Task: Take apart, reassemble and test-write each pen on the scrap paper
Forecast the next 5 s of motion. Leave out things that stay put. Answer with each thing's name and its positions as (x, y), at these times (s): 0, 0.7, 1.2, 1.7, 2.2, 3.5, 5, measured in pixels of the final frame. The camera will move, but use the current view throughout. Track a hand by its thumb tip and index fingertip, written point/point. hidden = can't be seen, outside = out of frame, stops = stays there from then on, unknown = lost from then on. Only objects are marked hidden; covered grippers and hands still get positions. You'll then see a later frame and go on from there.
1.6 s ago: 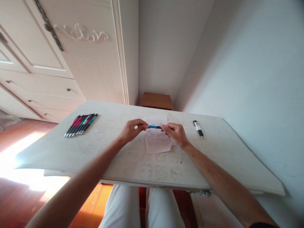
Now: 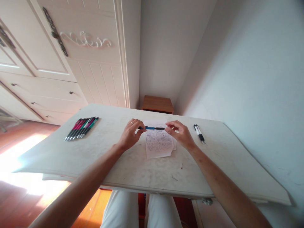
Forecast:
left hand: (146, 129)/(144, 130) (148, 130)/(145, 129) (146, 128)/(145, 131) (146, 127)/(143, 131) (146, 127)/(144, 131) (143, 124)/(142, 131) (146, 126)/(144, 123)
right hand: (166, 128)/(165, 125) (177, 122)/(175, 117) (175, 126)/(172, 127) (168, 129)/(167, 127) (167, 130)/(165, 128) (166, 129)/(165, 131) (168, 128)/(167, 129)

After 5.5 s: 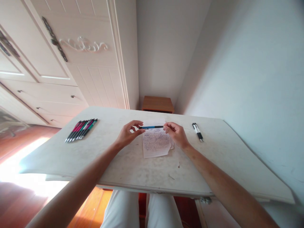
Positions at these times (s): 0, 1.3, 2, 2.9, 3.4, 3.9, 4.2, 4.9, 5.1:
blue and black ballpoint pen: (152, 127) (153, 129) (153, 129) (153, 136) (160, 132) (158, 135) stops
left hand: (144, 129)/(143, 125) (145, 132)/(147, 129) (145, 130)/(144, 128) (153, 122)/(151, 120) (148, 121)/(147, 125) (147, 123)/(147, 126) (148, 125)/(147, 128) stops
right hand: (164, 127)/(164, 128) (166, 128)/(164, 131) (160, 132)/(159, 129) (152, 140)/(151, 125) (158, 135)/(161, 117) (156, 139)/(158, 120) stops

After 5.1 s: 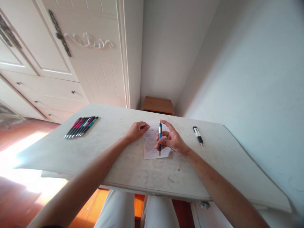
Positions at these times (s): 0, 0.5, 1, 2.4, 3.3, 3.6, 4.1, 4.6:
blue and black ballpoint pen: (160, 138) (161, 136) (161, 135) (162, 133) (174, 131) (171, 135) (171, 138) (169, 138)
left hand: (149, 127)/(149, 129) (149, 127)/(149, 129) (149, 127)/(149, 130) (149, 128)/(150, 130) (149, 128)/(150, 131) (149, 128)/(149, 131) (152, 137)/(152, 130) (153, 136)/(151, 130)
right hand: (159, 141)/(161, 121) (160, 139)/(163, 121) (160, 139)/(163, 120) (161, 137)/(166, 116) (170, 130)/(173, 131) (164, 138)/(160, 135) (159, 144)/(159, 142) (158, 145)/(159, 145)

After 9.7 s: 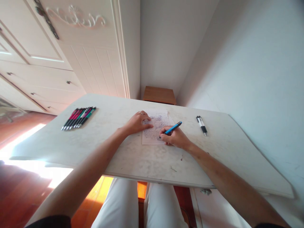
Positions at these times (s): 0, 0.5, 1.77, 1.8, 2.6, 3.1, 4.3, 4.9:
blue and black ballpoint pen: (171, 129) (171, 129) (174, 117) (173, 117) (167, 123) (167, 122) (167, 123) (177, 123)
right hand: (161, 137)/(161, 137) (160, 138)/(161, 137) (169, 119)/(178, 106) (169, 119)/(178, 106) (165, 125)/(173, 107) (165, 123)/(174, 108) (164, 125)/(170, 109) (173, 119)/(175, 111)

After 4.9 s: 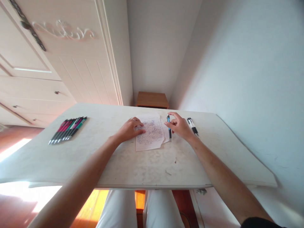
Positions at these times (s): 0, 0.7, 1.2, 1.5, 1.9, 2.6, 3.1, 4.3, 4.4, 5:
blue and black ballpoint pen: (169, 127) (179, 133) (183, 131) (182, 132) (189, 132) (198, 126) (199, 126) (197, 126) (197, 126) hidden
right hand: (165, 123)/(166, 115) (175, 124)/(174, 121) (183, 125)/(182, 122) (182, 126)/(184, 123) (187, 125)/(186, 125) (197, 116)/(196, 116) (199, 120)/(199, 118) (195, 120)/(195, 118) (195, 120)/(195, 118) (189, 117)/(194, 118)

